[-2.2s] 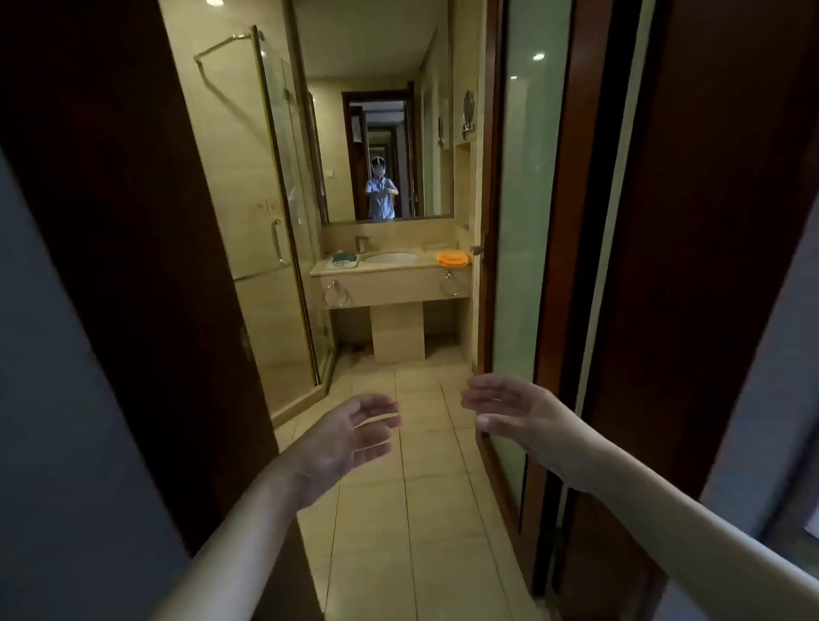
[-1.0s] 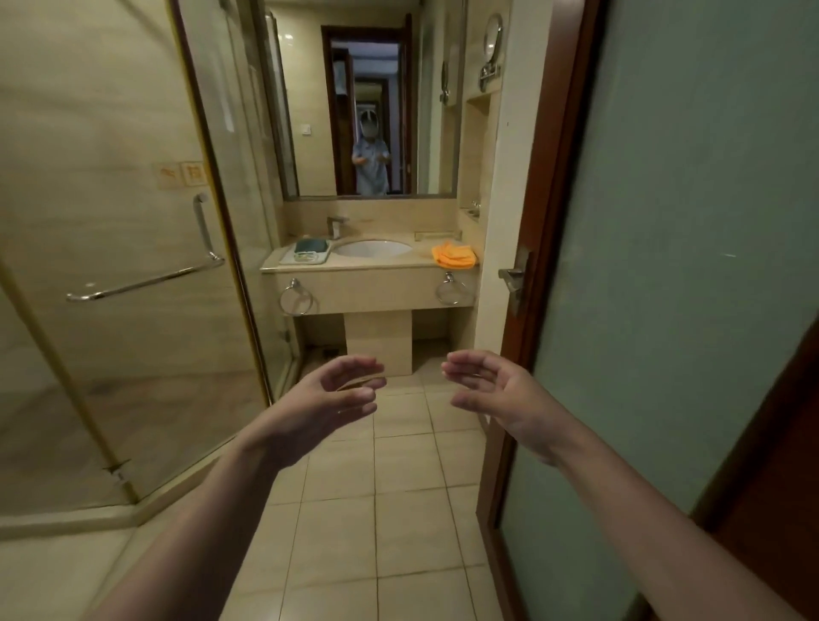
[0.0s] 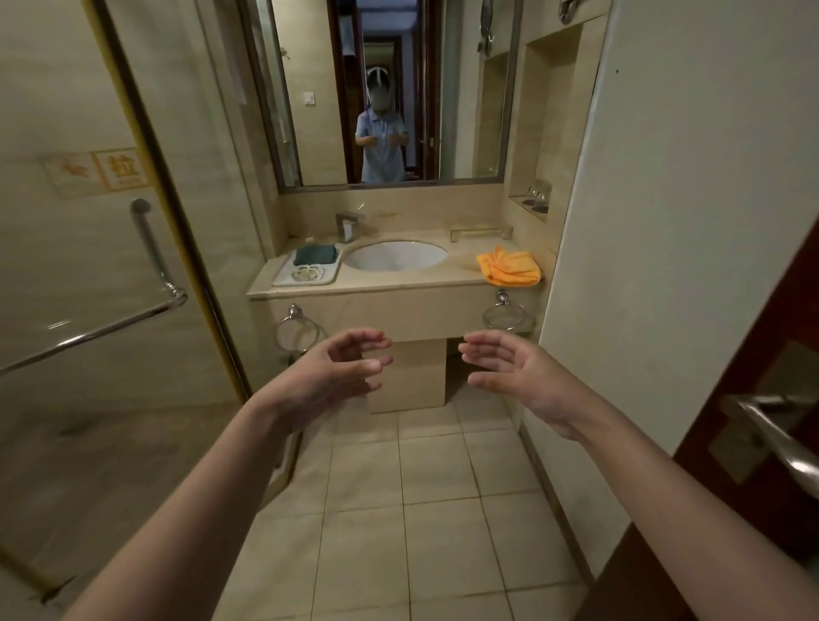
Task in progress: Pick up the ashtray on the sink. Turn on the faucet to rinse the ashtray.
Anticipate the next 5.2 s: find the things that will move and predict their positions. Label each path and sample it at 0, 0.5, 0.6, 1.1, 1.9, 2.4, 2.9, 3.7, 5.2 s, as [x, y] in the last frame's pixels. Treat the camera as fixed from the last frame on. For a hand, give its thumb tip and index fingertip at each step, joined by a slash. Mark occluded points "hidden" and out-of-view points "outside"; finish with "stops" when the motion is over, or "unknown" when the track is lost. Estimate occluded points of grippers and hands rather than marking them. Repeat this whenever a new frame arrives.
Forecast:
clear glass ashtray: [307, 273] [307, 273] [307, 273] [307, 273] [307, 273] [308, 272] [310, 270] [349, 246] [369, 242]
left hand: [378, 369]/[386, 335] [376, 274]/[378, 254] [367, 264]/[369, 249] [326, 227]/[326, 217] [290, 251]/[289, 247] [290, 273]/[290, 277] [295, 269]/[301, 266] [336, 245]/[342, 244] [361, 245]/[366, 244]
right hand: [466, 383]/[462, 340] [418, 276]/[415, 255] [405, 264]/[402, 247] [371, 235]/[371, 220] [319, 239]/[317, 241] [321, 266]/[319, 269] [321, 269]/[319, 273] [362, 245]/[358, 246] [378, 227]/[375, 229]

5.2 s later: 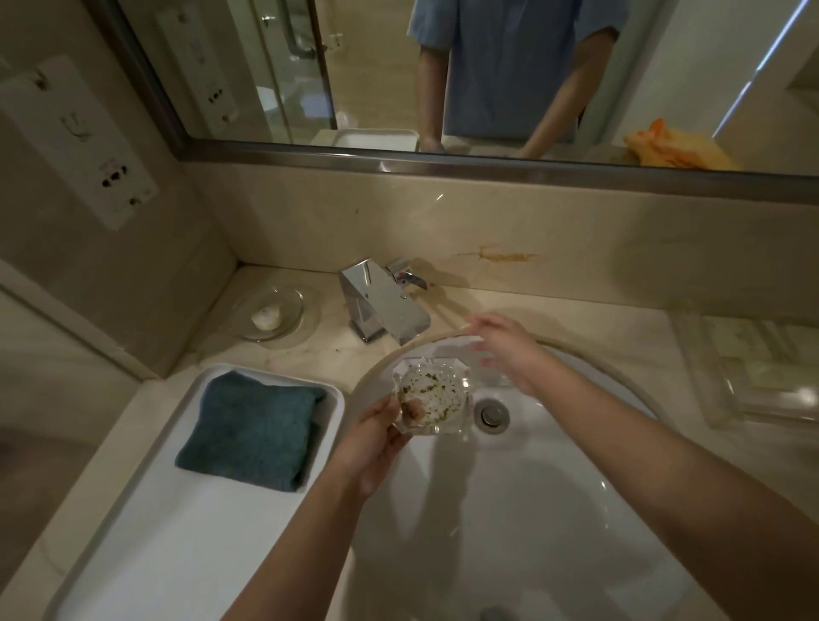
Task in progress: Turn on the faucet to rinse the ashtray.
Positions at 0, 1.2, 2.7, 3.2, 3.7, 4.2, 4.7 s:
clear glass ashtray: [431, 394] [419, 368] [434, 397] [425, 400] [431, 397] [428, 399] [431, 389]
left hand: [401, 404]/[419, 397] [385, 372]/[406, 359] [416, 401]/[427, 396] [405, 392]/[419, 403] [417, 417]/[426, 391] [399, 365]/[424, 370] [392, 360]/[421, 366]
right hand: [470, 326]/[459, 318] [416, 281]/[408, 270] [426, 407]/[443, 363] [431, 374]/[429, 360] [423, 392]/[433, 370] [423, 368]/[428, 346] [399, 424]/[401, 418]

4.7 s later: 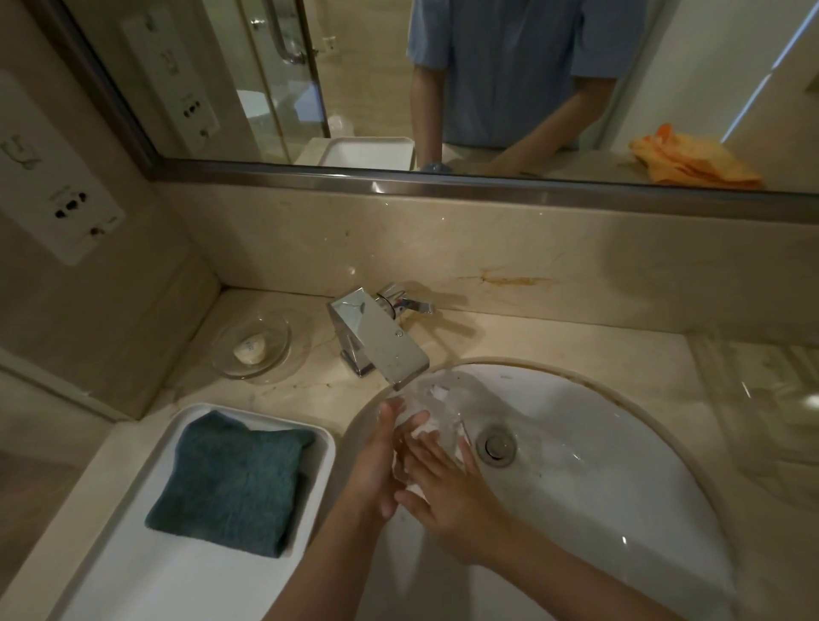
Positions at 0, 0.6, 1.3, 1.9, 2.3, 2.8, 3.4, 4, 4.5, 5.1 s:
clear glass ashtray: [431, 429] [428, 443] [434, 433] [434, 452] [427, 458] [414, 455] [409, 463] [429, 440] [428, 450] [440, 449]
left hand: [388, 399]/[420, 401] [394, 409]/[424, 410] [411, 404]/[440, 395] [410, 394]/[447, 416] [395, 402]/[416, 434] [375, 418]/[401, 429] [404, 433]/[399, 432] [447, 445]/[448, 424] [409, 414]/[414, 418] [415, 412]/[426, 418]
right hand: [396, 476]/[399, 461] [411, 468]/[399, 432] [419, 403]/[439, 390] [433, 416]/[402, 441] [420, 413]/[386, 433] [416, 408]/[400, 428] [428, 416]/[413, 433] [410, 418]/[408, 419] [422, 451]/[406, 428] [430, 415]/[429, 412]

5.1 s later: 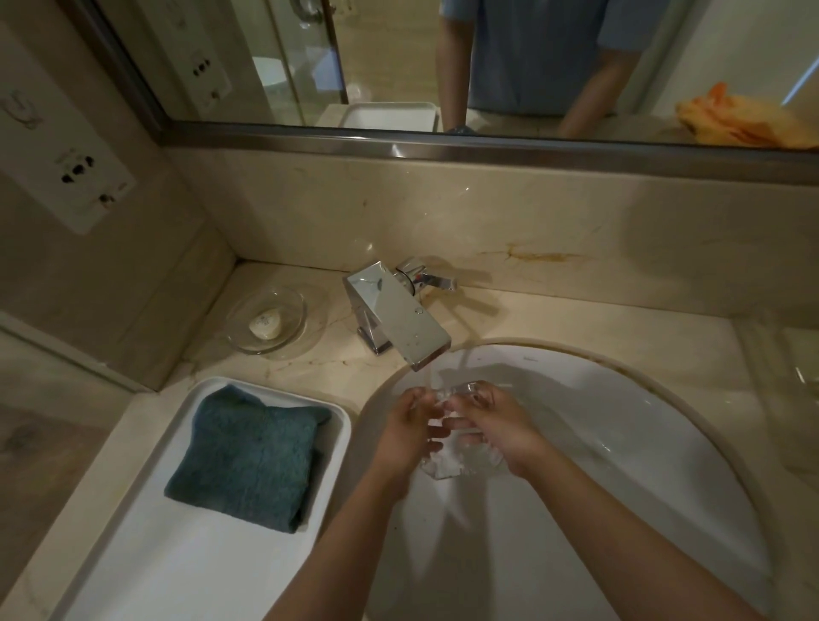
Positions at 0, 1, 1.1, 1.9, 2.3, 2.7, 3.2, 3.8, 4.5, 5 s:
clear glass ashtray: [458, 431] [447, 414] [448, 414] [444, 414] [446, 411] [446, 410] [447, 422] [451, 410] [448, 418] [448, 418]
left hand: [433, 393]/[444, 399] [404, 384]/[439, 381] [406, 383]/[440, 379] [398, 388]/[428, 380] [402, 387]/[435, 386] [404, 389]/[434, 386] [408, 405]/[438, 405] [411, 391]/[433, 385] [438, 415]/[448, 396] [428, 425]/[440, 390]
right hand: [448, 396]/[448, 394] [458, 389]/[450, 402] [466, 390]/[464, 375] [438, 463]/[408, 421] [410, 440]/[407, 392] [424, 447]/[408, 394] [415, 454]/[411, 408] [447, 470]/[434, 429] [463, 392]/[451, 399] [456, 390]/[448, 388]

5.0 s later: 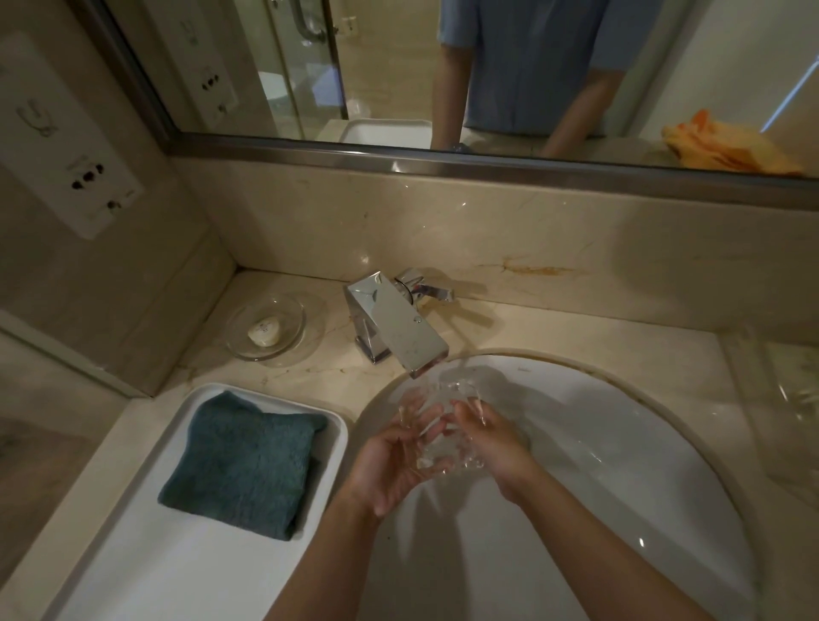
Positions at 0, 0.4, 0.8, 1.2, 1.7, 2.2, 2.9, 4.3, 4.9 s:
clear glass ashtray: [444, 426] [441, 427] [444, 430] [453, 423] [460, 427] [459, 442] [453, 446] [444, 434] [441, 431]
left hand: [424, 433]/[436, 399] [429, 428]/[434, 400] [428, 439]/[443, 405] [430, 411]/[446, 393] [438, 392]/[453, 396] [442, 414]/[448, 409] [437, 399]/[435, 419] [411, 394]/[452, 401] [410, 389]/[454, 396]
right hand: [453, 399]/[444, 397] [450, 404]/[444, 406] [461, 394]/[456, 395] [474, 393]/[466, 394] [463, 416]/[462, 412] [469, 419]/[467, 412] [455, 408]/[448, 408] [402, 453]/[407, 409] [420, 435]/[410, 411]

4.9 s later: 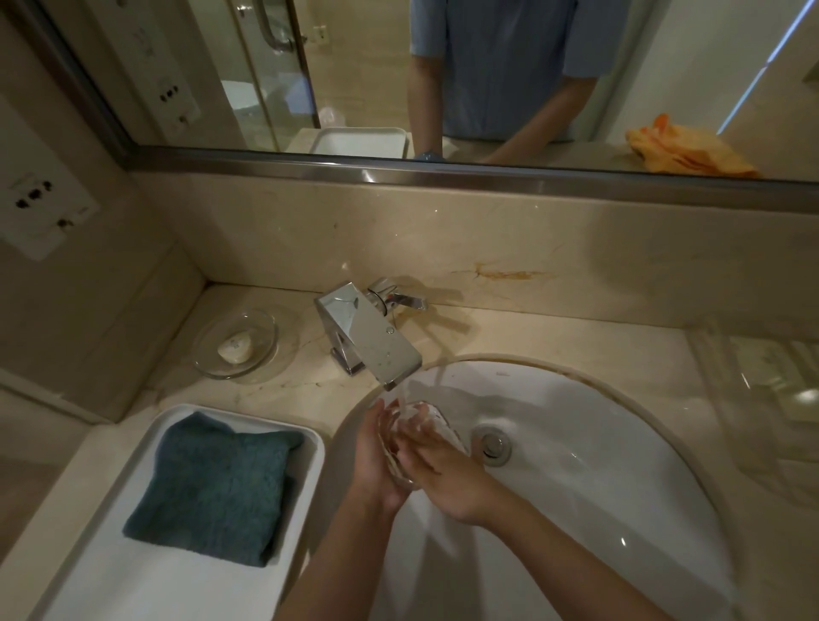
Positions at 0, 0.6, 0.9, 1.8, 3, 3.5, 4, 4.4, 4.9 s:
left hand: [387, 400]/[431, 405] [393, 394]/[417, 393] [392, 389]/[424, 393] [397, 390]/[432, 407] [414, 403]/[418, 416] [406, 414]/[412, 419] [419, 392]/[430, 399] [410, 388]/[443, 405] [405, 403]/[436, 394]
right hand: [398, 447]/[388, 423] [378, 467]/[370, 427] [382, 454]/[372, 432] [401, 425]/[388, 421] [406, 420]/[392, 417] [403, 428]/[392, 431] [434, 392]/[411, 401] [445, 377]/[423, 396] [408, 406]/[404, 383]

